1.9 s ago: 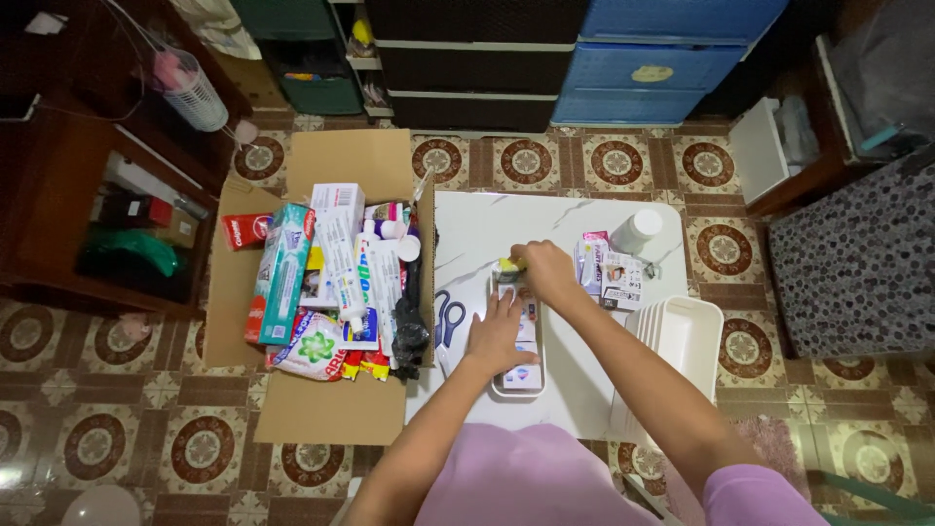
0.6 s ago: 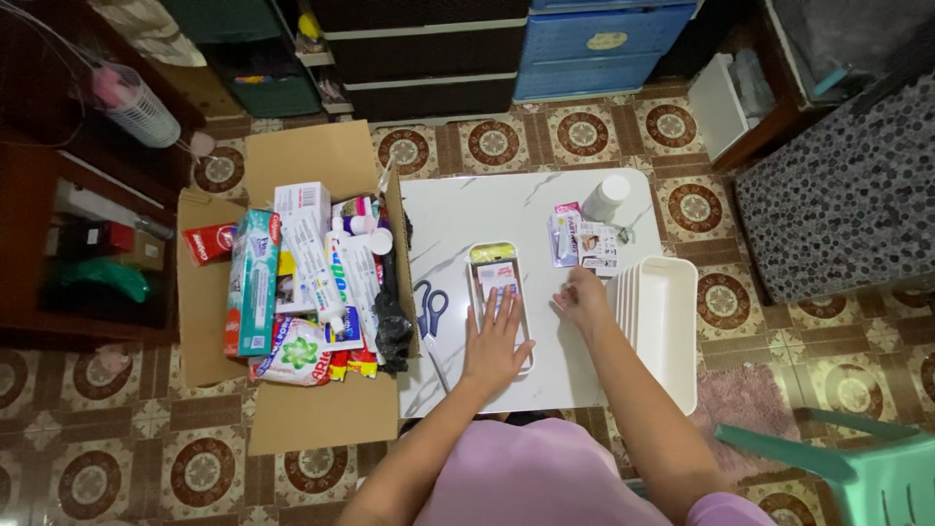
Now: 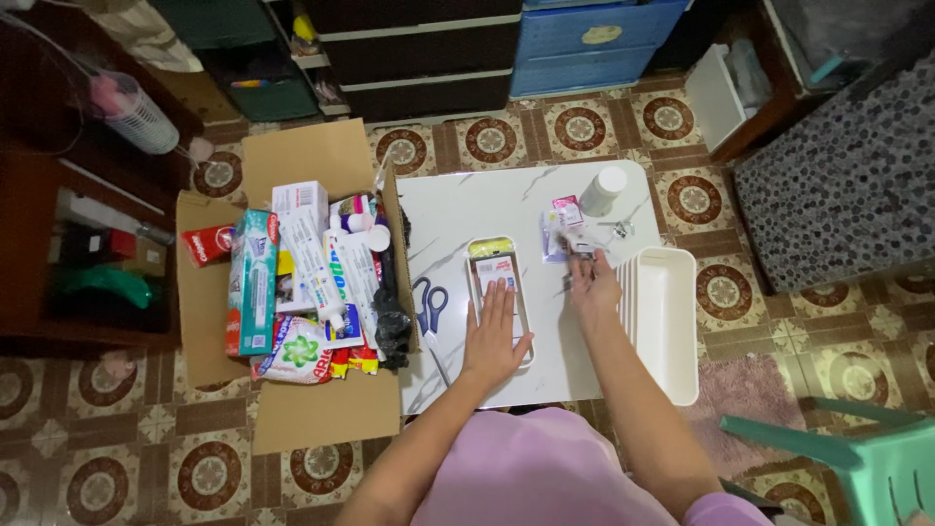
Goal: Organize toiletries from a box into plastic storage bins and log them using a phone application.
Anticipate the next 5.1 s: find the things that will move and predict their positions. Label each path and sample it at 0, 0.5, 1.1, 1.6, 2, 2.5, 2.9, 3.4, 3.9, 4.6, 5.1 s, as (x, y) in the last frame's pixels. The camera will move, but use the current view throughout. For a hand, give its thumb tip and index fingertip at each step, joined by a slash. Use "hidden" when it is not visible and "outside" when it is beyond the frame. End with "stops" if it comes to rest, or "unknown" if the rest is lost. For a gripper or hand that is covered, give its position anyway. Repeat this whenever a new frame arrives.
white printed sachet pack: (581, 243) (564, 301) (534, 325) (534, 319) (546, 319) (538, 320) (526, 325) (525, 336) (522, 336) (522, 336) hidden
lavender and white sachet: (554, 235) (554, 235) (554, 235) (554, 235) (554, 235) (554, 235) (554, 235) (554, 235) (554, 235) (561, 234) (528, 283)
left hand: (530, 337)/(506, 289) (520, 335)/(502, 291) (516, 334)/(502, 292) (525, 345)/(507, 294) (531, 335)/(507, 295) (527, 336)/(506, 292) (510, 332)/(504, 293) stops
right hand: (599, 261)/(596, 250) (587, 306)/(589, 294) (540, 330)/(536, 320) (539, 328)/(538, 309) (538, 332)/(555, 334) (530, 338)/(543, 322) (524, 339)/(532, 331) (528, 353)/(532, 370) (529, 290)/(542, 305) (549, 257)/(568, 248) (533, 305)/(537, 303)

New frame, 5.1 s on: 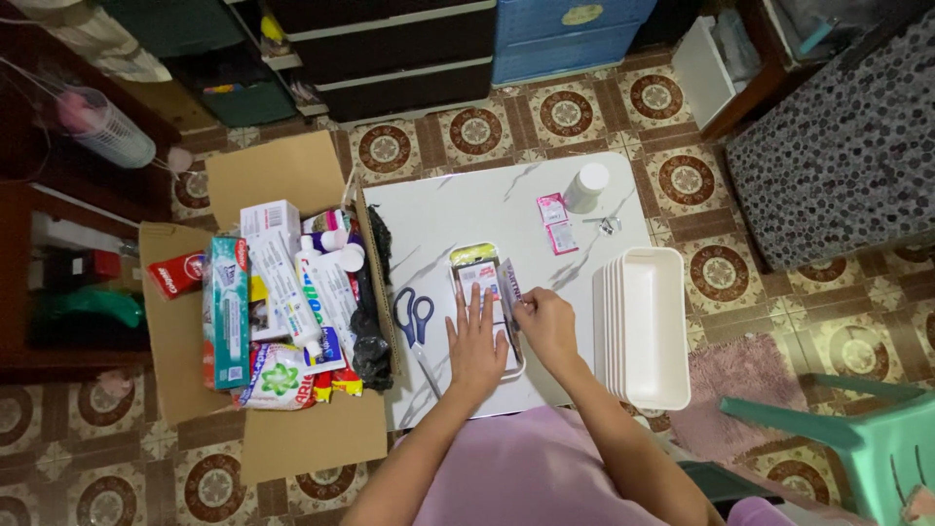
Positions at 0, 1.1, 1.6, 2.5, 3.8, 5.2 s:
pink sachet strip: (557, 224) (557, 224) (557, 224) (557, 224) (557, 224) (532, 279)
right hand: (520, 304)/(525, 301) (506, 288)/(511, 287) (504, 279)/(510, 282) (509, 306)/(502, 287) (503, 286)/(515, 294) (534, 297)/(539, 294)

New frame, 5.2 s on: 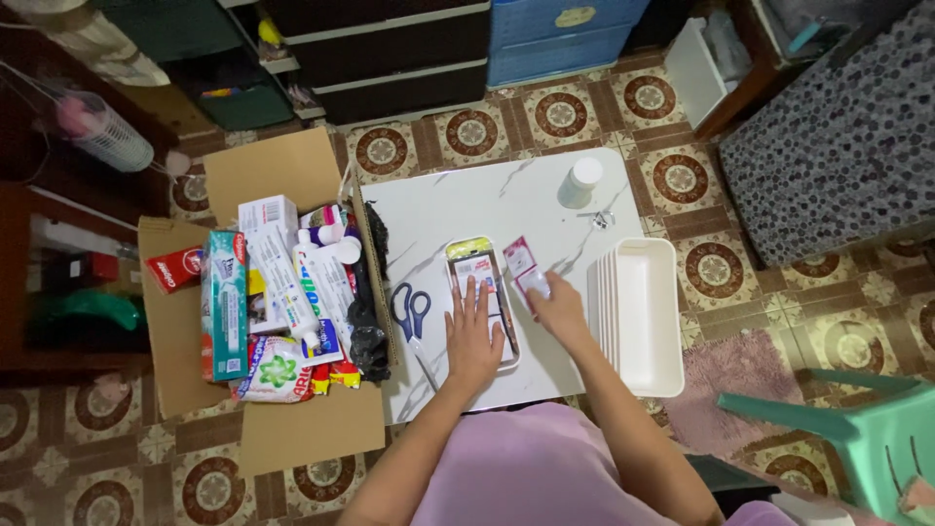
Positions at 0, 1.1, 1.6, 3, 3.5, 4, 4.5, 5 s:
pink sachet strip: (526, 272) (505, 293) (504, 300) (501, 326) hidden hidden hidden hidden
small metal nail clipper: (600, 221) (600, 221) (600, 221) (600, 221) (583, 230) (566, 238) (497, 261) (491, 278)
thin metal tweezers: (586, 215) (586, 215) (586, 215) (586, 215) (560, 232) (538, 248) stops
right hand: (528, 290)/(534, 287) (504, 298)/(508, 288) (507, 293)/(510, 297) (503, 315)/(513, 300) (563, 233)/(607, 218) (552, 257)/(563, 246) (494, 268)/(503, 258) (493, 281)/(493, 275)

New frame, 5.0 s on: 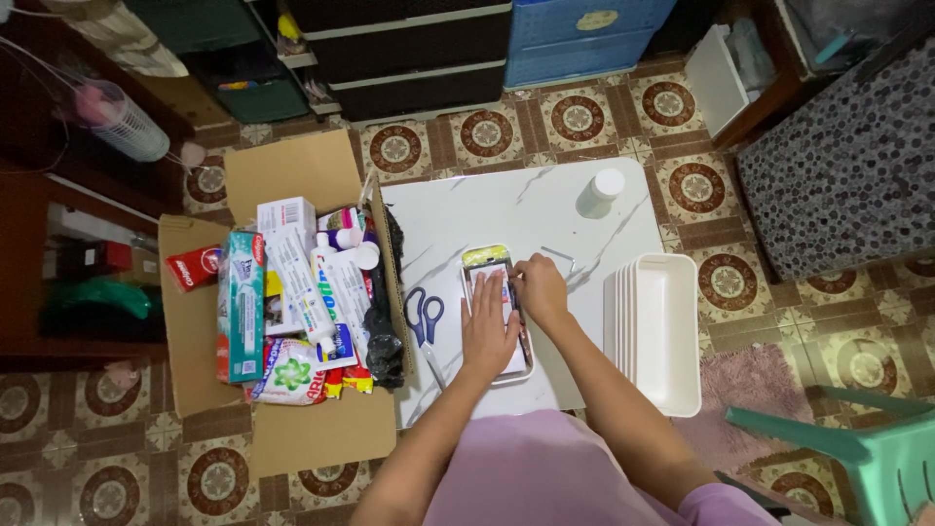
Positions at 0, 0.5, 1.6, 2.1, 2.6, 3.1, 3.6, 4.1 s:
white plastic bin of soap boxes: (497, 314) (497, 314) (497, 314) (497, 314) (497, 314) (469, 292) (491, 294) (489, 311)
yellow-green soap bar: (485, 256) (485, 256) (485, 256) (485, 256) (485, 256) (485, 256) (480, 236) (476, 255)
thin metal tweezers: (557, 254) (557, 257) (442, 252) (448, 277) (448, 280) (444, 286) hidden hidden
left hand: (515, 316)/(497, 276) (516, 318)/(498, 277) (455, 315)/(446, 298) (455, 308)/(456, 294) (455, 307)/(455, 297) (451, 307)/(448, 292) (467, 310)/(464, 294) (474, 323)/(472, 331)
right hand: (514, 279)/(514, 274) (569, 276)/(572, 260) (459, 263)/(450, 261) (454, 272)/(451, 273) (458, 273)/(453, 274) (452, 269)/(443, 261) (521, 317)/(521, 308) (525, 348)/(530, 343)

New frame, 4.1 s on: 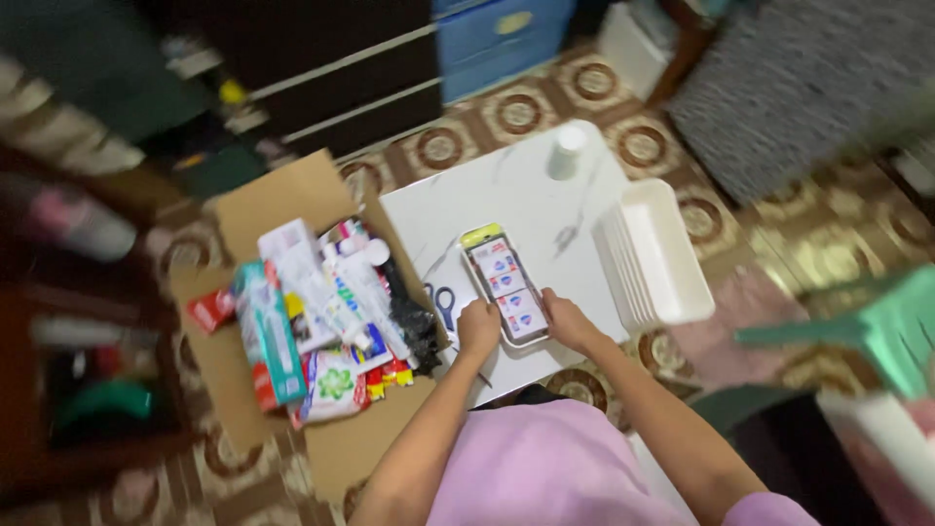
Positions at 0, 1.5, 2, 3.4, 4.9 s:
white plastic bin of soap boxes: (504, 286) (775, 523) outside (796, 512) (796, 512)
yellow-green soap bar: (481, 235) (858, 485) outside outside hidden
white plastic bin: (666, 251) (666, 251) (666, 251) (666, 251) (640, 286)
left hand: (491, 304)/(490, 314) (775, 464)/(774, 451) (775, 507)/(778, 494) (731, 475)/(741, 431) (628, 319)/(613, 286)
right hand: (544, 313)/(547, 308) outside outside (767, 509)/(772, 521) (676, 304)/(688, 298)

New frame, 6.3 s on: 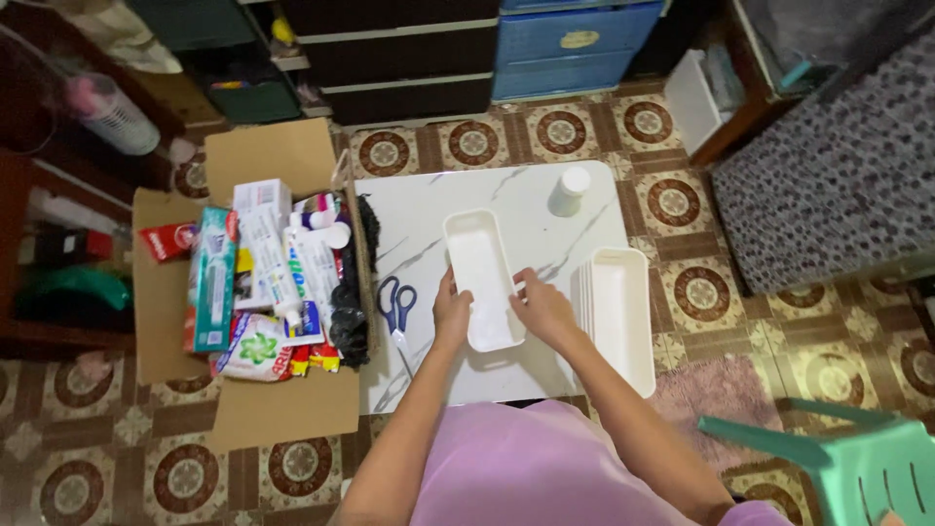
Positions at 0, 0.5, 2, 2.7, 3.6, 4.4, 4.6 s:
white plastic bin: (484, 281) (455, 297) (440, 303) (440, 303) (457, 294) stops
white and blue Hapee toothpaste tube: (273, 264) (273, 264) (270, 244) (468, 238) (460, 285) stops
left hand: (467, 297)/(454, 263) (434, 316)/(425, 281) (266, 268)/(241, 253) (449, 269)/(460, 279) (440, 332)/(425, 322) (442, 344)/(436, 319) (444, 341)/(434, 318)
right hand: (512, 296)/(520, 280) (477, 318)/(486, 300) (280, 284)/(257, 270) (453, 224)/(444, 224) (451, 277)/(460, 266) (457, 310)/(470, 278) (451, 305)/(469, 279)

